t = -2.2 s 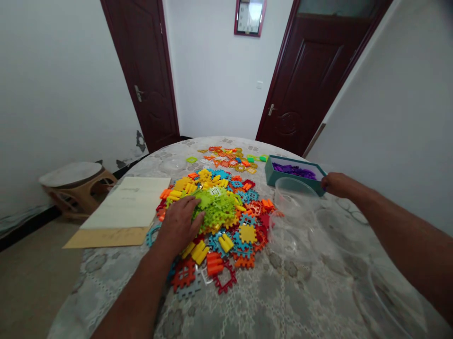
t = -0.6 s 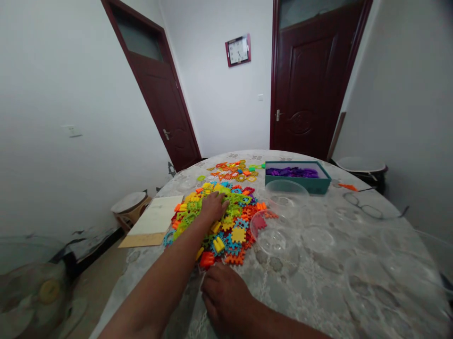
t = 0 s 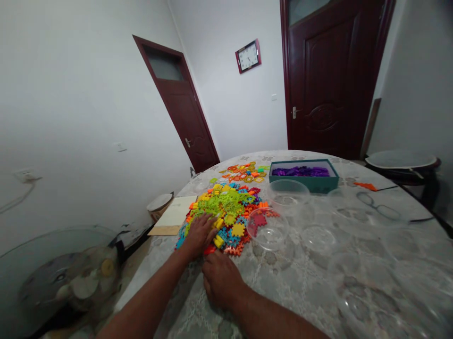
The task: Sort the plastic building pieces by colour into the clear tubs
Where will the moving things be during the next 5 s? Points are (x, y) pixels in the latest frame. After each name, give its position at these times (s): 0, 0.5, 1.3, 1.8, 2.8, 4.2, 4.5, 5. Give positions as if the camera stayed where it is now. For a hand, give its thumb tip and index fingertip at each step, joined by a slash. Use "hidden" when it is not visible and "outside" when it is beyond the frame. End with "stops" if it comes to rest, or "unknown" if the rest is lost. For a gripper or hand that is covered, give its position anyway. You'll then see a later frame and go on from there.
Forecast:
heap of multicoloured building pieces: (223, 217) (220, 216) (203, 216) stops
right hand: (206, 280)/(204, 275) (204, 282)/(208, 276) (383, 226)/(376, 214) (370, 216)/(367, 217) (304, 203)/(303, 199) (288, 245)/(285, 235) (279, 239)/(280, 242) (382, 293)/(391, 281)

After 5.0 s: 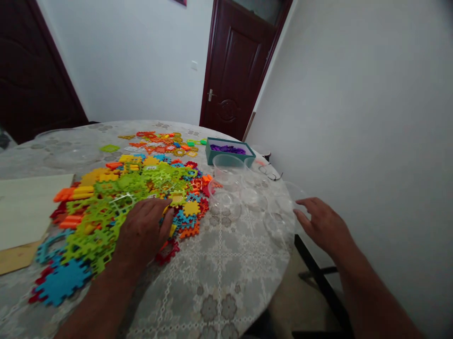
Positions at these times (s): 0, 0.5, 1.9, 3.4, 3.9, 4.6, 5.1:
clear round plastic tub: (282, 222) (280, 219) (262, 224) (257, 225) (263, 175) (192, 153) (194, 155)
left hand: (172, 213)/(174, 206) (172, 212)/(174, 204) (173, 213)/(173, 206) (177, 209)/(180, 203) (198, 164)/(197, 162) (201, 179)/(198, 178) (196, 177)/(194, 176)
right hand: (296, 211)/(294, 205) (292, 224)/(288, 222) (277, 240)/(269, 231) (277, 238)/(269, 235) (280, 202)/(275, 195) (198, 148)/(198, 153) (202, 161)/(199, 159)

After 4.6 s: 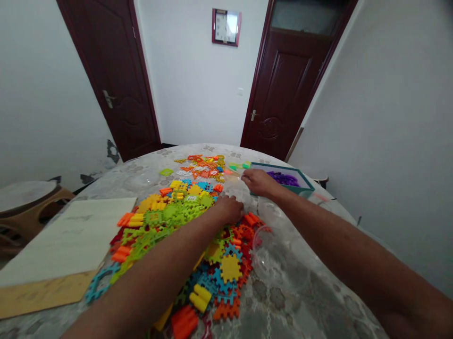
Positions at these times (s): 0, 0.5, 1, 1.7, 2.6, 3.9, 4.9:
teal cardboard box: (285, 181) (285, 181) (285, 181) (285, 181) (285, 181) (295, 166) (131, 263)
bunch of purple building pieces: (283, 178) (283, 178) (283, 178) (283, 178) (283, 178) (289, 159) hidden
right hand: (243, 178)/(243, 182) (247, 191)/(243, 187) (286, 264)/(274, 255) (272, 280)/(268, 274) (306, 224)/(298, 214) (305, 175)/(308, 174) (130, 258)/(158, 258)

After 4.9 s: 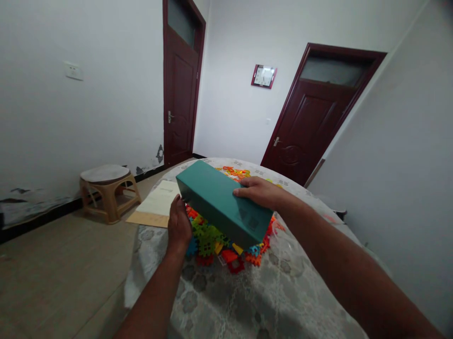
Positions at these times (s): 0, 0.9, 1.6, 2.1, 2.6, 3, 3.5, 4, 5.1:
teal cardboard box: (224, 202) (230, 197) (243, 190) (262, 175) (319, 142) (312, 168) (304, 190) (295, 195) (295, 198)
bunch of purple building pieces: hidden (249, 240) (233, 217) stops
right hand: (234, 193)/(241, 198) (248, 186)/(241, 189) (257, 189)/(252, 190) (274, 179)/(269, 181) (335, 155)/(332, 153) (317, 178)/(315, 176) (314, 196)/(311, 195) (307, 202)/(304, 202) (308, 198)/(302, 192)

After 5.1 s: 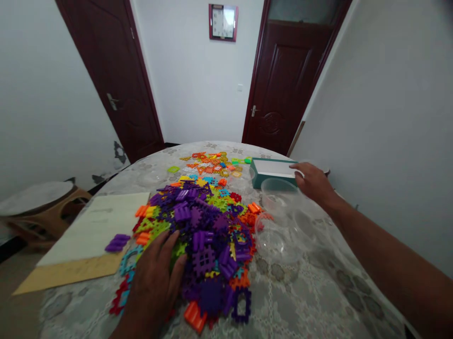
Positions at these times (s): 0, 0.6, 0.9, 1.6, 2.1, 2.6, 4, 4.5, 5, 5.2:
heap of multicoloured building pieces: (191, 243) (195, 236) (194, 233) (196, 233) (196, 232) (191, 229) (185, 230) (180, 227) (187, 236) (188, 236)
bunch of purple building pieces: (204, 234) (204, 227) (210, 221) (215, 221) (209, 222) (205, 218) (197, 209) (192, 208) (198, 213) (196, 214)
clear round plastic tub: (276, 238) (276, 238) (276, 238) (276, 238) (276, 238) (276, 238) (282, 246) (283, 245) (279, 236) (277, 235)
left hand: (180, 256)/(177, 233) (201, 233)/(195, 218) (217, 219)/(208, 207) (236, 220)/(237, 207) (203, 237)/(203, 224) (193, 283)/(194, 247) (272, 217)/(272, 213) (270, 218)/(267, 217) (257, 231)/(256, 229) (255, 235)/(254, 230)
right hand: (294, 177)/(286, 171) (209, 333)/(195, 296) (208, 334)/(196, 292) (208, 311)/(196, 285) (215, 300)/(203, 278) (222, 266)/(215, 247) (293, 282)/(290, 273) (295, 279)/(293, 279) (287, 265)/(278, 260) (283, 254)/(273, 247)

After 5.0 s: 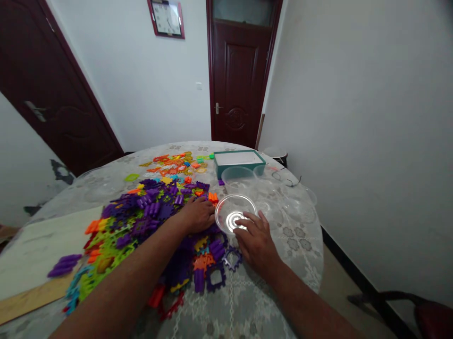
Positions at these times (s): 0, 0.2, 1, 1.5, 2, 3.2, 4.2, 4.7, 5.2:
heap of multicoloured building pieces: (152, 240) (150, 242) (139, 243) (141, 246) (146, 245) (160, 248) (154, 252) (164, 241) (166, 239)
bunch of purple building pieces: (159, 215) (160, 214) (171, 215) (164, 216) (166, 211) (181, 215) stops
left hand: (217, 216)/(219, 216) (214, 220)/(215, 217) (190, 292)/(199, 255) (189, 265)/(200, 246) (176, 234)/(176, 218) (165, 244)/(164, 222) (72, 293)/(59, 279) (124, 280)/(107, 264) (137, 253)/(124, 239)
right hand: (240, 236)/(232, 234) (238, 229)/(229, 225) (228, 254)/(221, 249) (218, 258)/(212, 247) (185, 239)/(184, 233) (180, 214)/(179, 209) (163, 225)/(151, 222) unknown

